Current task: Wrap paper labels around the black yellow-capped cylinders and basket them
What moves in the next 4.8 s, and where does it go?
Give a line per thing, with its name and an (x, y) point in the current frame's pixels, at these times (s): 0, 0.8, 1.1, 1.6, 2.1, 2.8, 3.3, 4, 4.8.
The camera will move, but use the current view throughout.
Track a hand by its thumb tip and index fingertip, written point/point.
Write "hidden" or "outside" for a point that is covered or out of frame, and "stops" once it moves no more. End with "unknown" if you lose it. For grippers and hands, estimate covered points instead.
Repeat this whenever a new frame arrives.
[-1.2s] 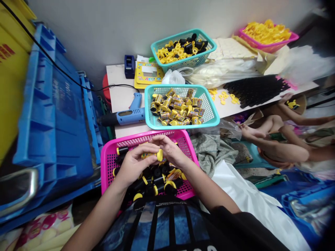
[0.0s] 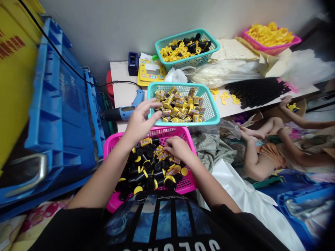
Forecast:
black yellow-capped cylinder: hidden hidden hidden (154, 137) (158, 140) (169, 145) (163, 146) hidden hidden
yellow printed label sleeve: (162, 151) (148, 137) (134, 135) (138, 141) (146, 143) (165, 146) (157, 145) hidden hidden
yellow printed label sleeve: hidden hidden hidden hidden hidden hidden hidden (149, 162) (137, 155)
left hand: (161, 112)/(160, 105) (151, 141)/(149, 131) (132, 132)/(132, 130) (134, 137)/(135, 136) (145, 138)/(145, 137) (174, 149)/(169, 139) (162, 147)/(154, 133) (105, 192)/(87, 182) unknown
right hand: (164, 149)/(167, 150) (151, 140)/(152, 133) (152, 139)/(151, 140) (155, 141)/(153, 137) (161, 143)/(162, 136) (177, 140)/(164, 140) (169, 159)/(161, 142) (151, 156)/(152, 153) (139, 157)/(138, 146)

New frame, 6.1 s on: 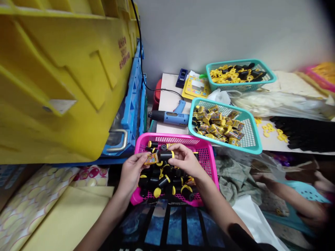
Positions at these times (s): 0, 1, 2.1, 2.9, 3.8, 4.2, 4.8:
black yellow-capped cylinder: (166, 155) (171, 160) (215, 131) hidden hidden hidden hidden
yellow printed label sleeve: (152, 159) (164, 161) (216, 131) hidden hidden hidden hidden
left hand: (148, 154)/(148, 153) (175, 165)/(171, 155) (176, 156)/(176, 143) (155, 150)/(156, 147) (173, 154)/(176, 151) (181, 155)/(182, 146) (176, 150)/(173, 144)
right hand: (168, 162)/(169, 151) (176, 157)/(165, 153) (207, 138)/(209, 128) (177, 151)/(177, 148) (185, 154)/(179, 144) (185, 151)/(180, 145) (178, 150)/(179, 147)

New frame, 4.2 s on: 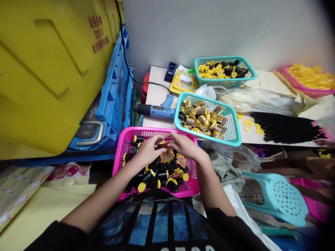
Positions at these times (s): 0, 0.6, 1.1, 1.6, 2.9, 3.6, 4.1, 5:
black yellow-capped cylinder: hidden hidden hidden (158, 142) (155, 148) (157, 153) (157, 156) hidden
yellow printed label sleeve: (163, 145) (159, 140) (142, 141) (136, 144) (148, 147) (151, 152) (153, 156) hidden
left hand: (165, 149)/(167, 139) (159, 143)/(157, 137) (141, 138)/(140, 135) (133, 140)/(132, 141) (156, 152)/(152, 143) (160, 159)/(157, 150) (165, 164)/(162, 152) (147, 146)/(147, 142)
right hand: (169, 145)/(165, 139) (161, 143)/(162, 141) (148, 140)/(146, 136) (156, 148)/(155, 139) (158, 155)/(159, 146) (164, 151)/(154, 144) (169, 154)/(151, 147) (168, 153)/(169, 151)

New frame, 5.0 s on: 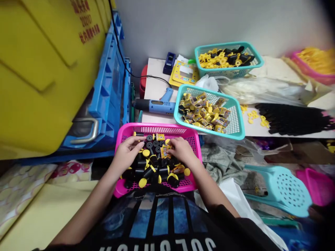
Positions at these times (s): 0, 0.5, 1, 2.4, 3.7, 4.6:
black yellow-capped cylinder: hidden hidden hidden (152, 142) (153, 148) (157, 152)
yellow printed label sleeve: (166, 151) (166, 148) (161, 139) (136, 141) (146, 149) (153, 152)
left hand: (145, 143)/(146, 139) (159, 147)/(161, 141) (158, 138)/(158, 140) (135, 140)/(135, 137) (156, 154)/(152, 143) (162, 160)/(161, 147)
right hand: (168, 148)/(169, 146) (170, 152)/(166, 132) (163, 136)/(163, 141) (150, 148)/(149, 141) (159, 145)/(148, 140) (168, 147)/(150, 140)

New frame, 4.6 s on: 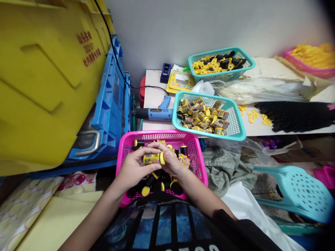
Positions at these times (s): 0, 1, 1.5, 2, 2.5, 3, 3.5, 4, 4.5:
black yellow-capped cylinder: hidden hidden hidden (152, 168) (157, 149) (154, 151) (153, 157) (157, 150) hidden
yellow printed label sleeve: hidden (168, 155) (158, 151) (143, 149) (146, 151) (147, 152) (147, 158) (151, 154) hidden
left hand: (161, 166)/(159, 154) (147, 151)/(150, 147) (160, 152)/(159, 144) (142, 146)/(141, 146) (143, 149)/(144, 147) (148, 153)/(148, 146) (156, 162)/(154, 152) (158, 157)/(158, 147) (149, 151)/(151, 148)
right hand: (165, 153)/(149, 147) (169, 157)/(174, 159) (160, 151)/(159, 139) (150, 170)/(149, 160) (160, 148)/(161, 144) (155, 155)/(158, 147) (159, 152)/(149, 149) (158, 149)/(157, 143) (161, 165)/(165, 161)

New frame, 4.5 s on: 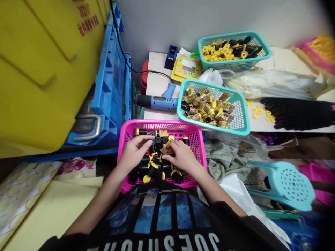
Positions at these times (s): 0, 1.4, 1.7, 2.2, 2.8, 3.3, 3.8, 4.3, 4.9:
black yellow-capped cylinder: hidden hidden hidden (167, 141) (166, 139) (166, 137) (162, 141) (157, 143) (172, 131)
yellow printed label sleeve: (167, 149) (155, 143) (150, 144) (150, 143) (153, 139) (149, 140) (153, 141) (151, 144) (171, 130)
left hand: (152, 141)/(154, 138) (156, 139)/(154, 137) (151, 140)/(149, 138) (150, 140)/(148, 136) (150, 138)/(150, 135) (146, 137)/(146, 135) (150, 140)/(152, 137) (158, 147)/(156, 138) (174, 133)/(176, 125)
right hand: (163, 155)/(167, 151) (160, 145)/(163, 150) (163, 161)/(159, 156) (171, 141)/(170, 133) (156, 133)/(160, 145) (170, 140)/(170, 131) (164, 140)/(167, 134) (163, 141)/(161, 136) (198, 129)/(189, 129)

